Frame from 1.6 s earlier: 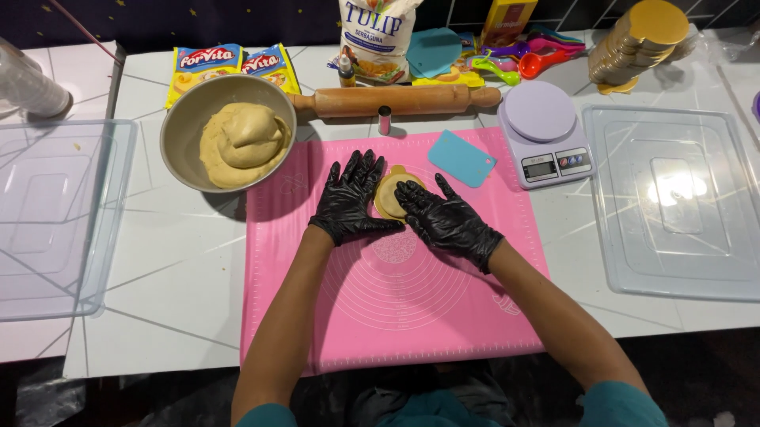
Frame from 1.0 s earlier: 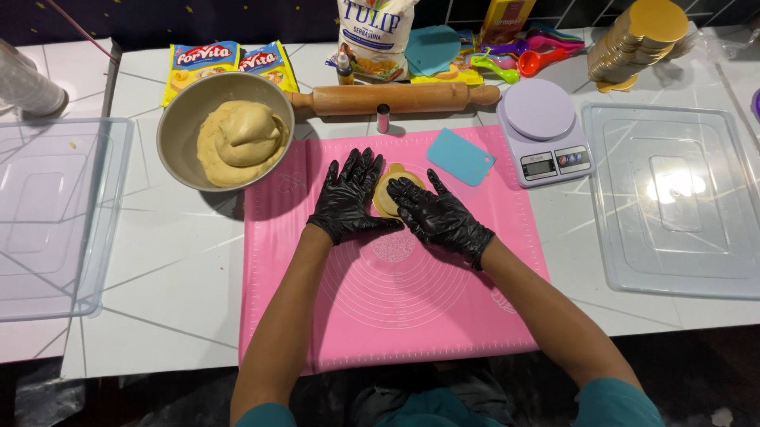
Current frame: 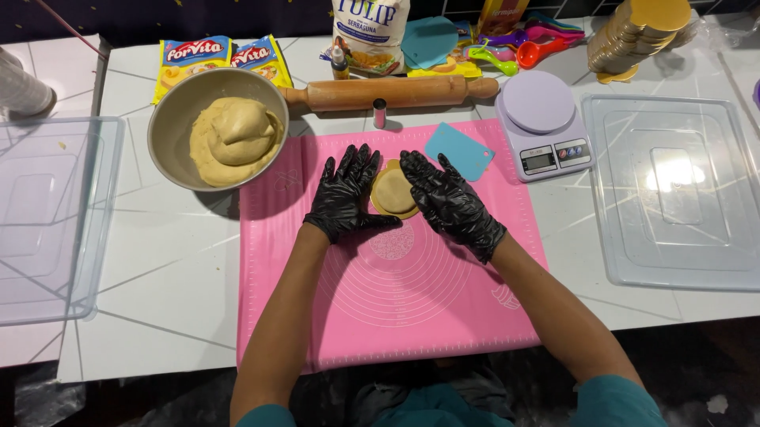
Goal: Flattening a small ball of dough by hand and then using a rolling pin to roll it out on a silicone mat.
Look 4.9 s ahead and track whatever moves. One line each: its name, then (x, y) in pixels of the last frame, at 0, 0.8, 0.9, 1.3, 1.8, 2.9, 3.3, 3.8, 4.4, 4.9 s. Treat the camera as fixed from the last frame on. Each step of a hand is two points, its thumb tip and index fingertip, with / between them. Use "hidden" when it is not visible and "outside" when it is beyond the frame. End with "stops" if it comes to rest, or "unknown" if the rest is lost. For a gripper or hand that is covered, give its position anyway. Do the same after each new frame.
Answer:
right hand: (408, 193)/(400, 174) (399, 220)/(385, 200) (398, 215)/(383, 191) (396, 222)/(379, 199) (396, 206)/(384, 184) (392, 232)/(383, 196) (396, 219)/(390, 183) (412, 177)/(409, 153) (387, 119)/(397, 107) (371, 130)/(374, 117)

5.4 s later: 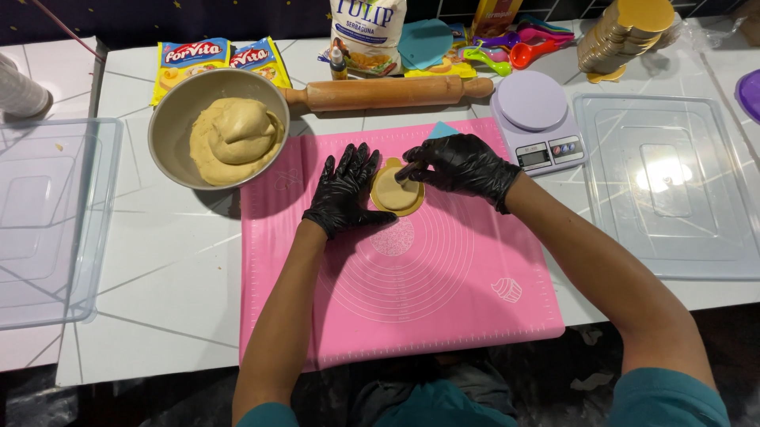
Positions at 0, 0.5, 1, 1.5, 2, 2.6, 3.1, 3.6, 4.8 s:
small metal tube cutter: (406, 172) (401, 180) (400, 183) (399, 184) (398, 184) (398, 186) (396, 187) (394, 188) (397, 152)
left hand: (392, 224)/(378, 153) (391, 224)/(378, 153) (390, 223)/(377, 154) (389, 224)/(377, 154) (390, 224)/(378, 154) (390, 224)/(378, 154) (389, 223)/(377, 154) (390, 225)/(377, 155) (386, 162)/(377, 146)
right hand: (408, 175)/(408, 163) (402, 179)/(410, 169) (396, 182)/(403, 176) (406, 188)/(401, 180) (388, 184)/(397, 172) (392, 194)/(403, 175) (394, 193)/(406, 178) (387, 194)/(404, 180) (401, 160)/(401, 152)

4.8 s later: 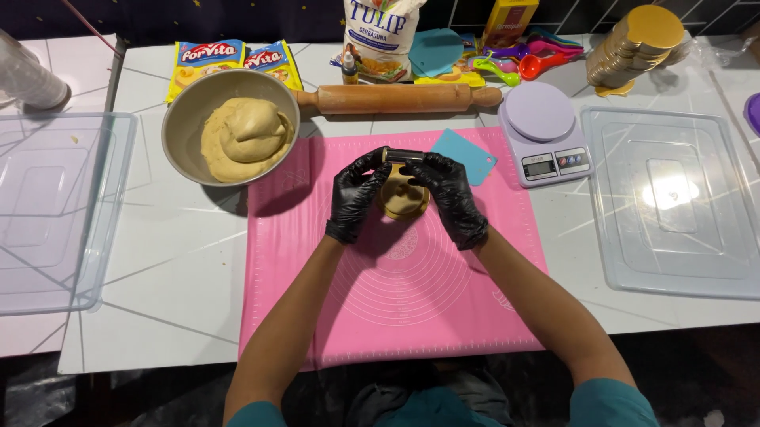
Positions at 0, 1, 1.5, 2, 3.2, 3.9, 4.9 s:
small dough round on gold base: (404, 196) (404, 196) (404, 196) (404, 196) (404, 191) (389, 172) (392, 172)
small metal tube cutter: (404, 155) (424, 163) (424, 160) (409, 125) (392, 114) stops
tiny dough plug: (385, 155) (384, 160) (247, 134) (245, 129) stops
left hand: (393, 165)/(384, 149) (379, 160)/(375, 143) (254, 138)/(249, 123) (336, 156)/(342, 145) (402, 227)/(370, 156) (385, 203)/(375, 165) (367, 161)/(374, 147)
right hand: (407, 163)/(408, 155) (405, 175)/(403, 161) (419, 165)/(420, 145) (405, 129)/(411, 126) (400, 159)/(403, 156) (408, 147)/(399, 131) (411, 159)/(393, 144)

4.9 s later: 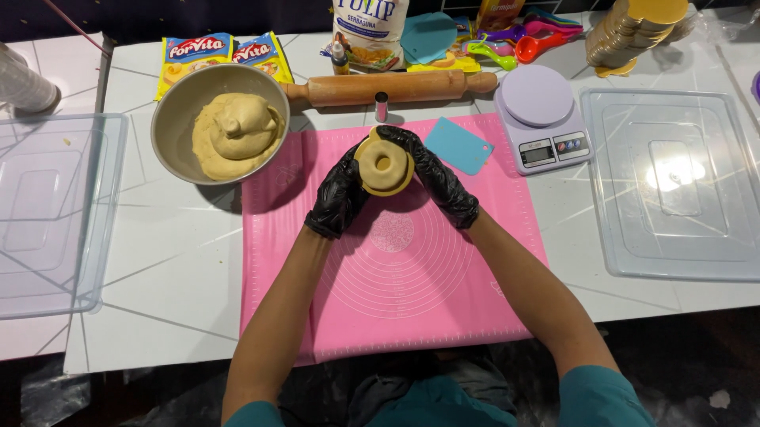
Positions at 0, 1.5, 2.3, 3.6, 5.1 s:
small dough round on gold base: (384, 165) (352, 146) (370, 159) (382, 172) (393, 151)
left hand: (358, 154)/(365, 140) (329, 149)/(328, 126) (345, 150)/(347, 126) (395, 201)/(363, 132) (359, 161)/(337, 125)
right hand: (402, 151)/(384, 136) (401, 152)/(379, 142) (391, 164)/(388, 159) (401, 166)/(400, 167) (422, 147)/(418, 147)

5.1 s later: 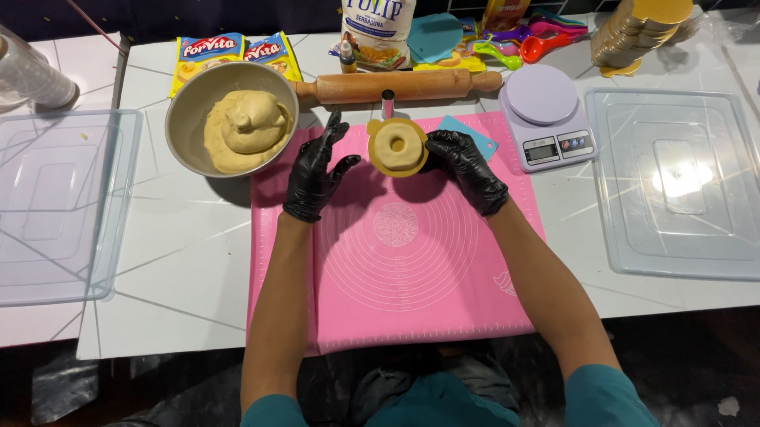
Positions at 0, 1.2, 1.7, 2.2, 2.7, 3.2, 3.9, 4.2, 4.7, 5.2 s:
small dough round on gold base: (398, 146) (630, 110) (618, 116) stops
large dough lump: (254, 122) (254, 122) (254, 122) (257, 113) (248, 112) (243, 108) (253, 104) (241, 104) (215, 102) (197, 76)
left hand: (365, 156)/(344, 120) (357, 152)/(345, 122) (352, 147)/(340, 120) (292, 109)/(236, 69) (266, 98)/(235, 80) (258, 90)/(233, 77) (287, 127)/(264, 77) (243, 95)/(232, 68) (183, 70)/(170, 69) (149, 38)/(141, 33)
right hand: (426, 144)/(423, 144) (651, 128)/(649, 126) (659, 101)/(649, 122) (433, 155)/(424, 153) (431, 166)/(425, 169) (408, 171)/(412, 172) (280, 130)/(287, 156) (282, 137)/(286, 156) (288, 134)/(289, 147) (289, 123)/(289, 131)

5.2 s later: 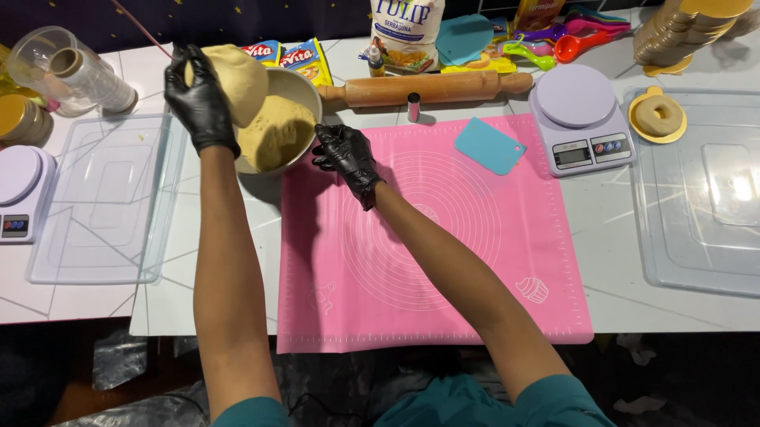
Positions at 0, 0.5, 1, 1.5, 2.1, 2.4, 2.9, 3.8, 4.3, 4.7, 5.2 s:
large dough lump: (234, 83) (406, 154) (420, 157) (414, 178) (419, 181) (446, 170) (411, 172) (424, 185) (428, 186) (425, 175) (420, 182)
blue dough scraper: (489, 146) (489, 146) (489, 146) (489, 146) (489, 146) (489, 146) (489, 146) (473, 139) (478, 151) (480, 143) (439, 162)
left hand: (194, 49)/(187, 45) (415, 127)/(400, 126) (403, 137)/(409, 133) (399, 147)/(406, 148) (394, 131)/(374, 109) (429, 155)/(407, 122) (394, 154)/(390, 143) (432, 226)/(421, 159) (429, 206)/(425, 157) (430, 189)/(421, 141) (425, 201)/(416, 152)
right hand: (316, 125)/(316, 133) (426, 116)/(416, 115) (439, 106)/(453, 97) (417, 129)/(415, 144) (445, 156)/(436, 138) (441, 141)/(437, 118) (422, 121)/(409, 111) (467, 161)/(497, 116) (468, 158)/(487, 131) (481, 147)/(498, 107) (438, 166)/(454, 121)

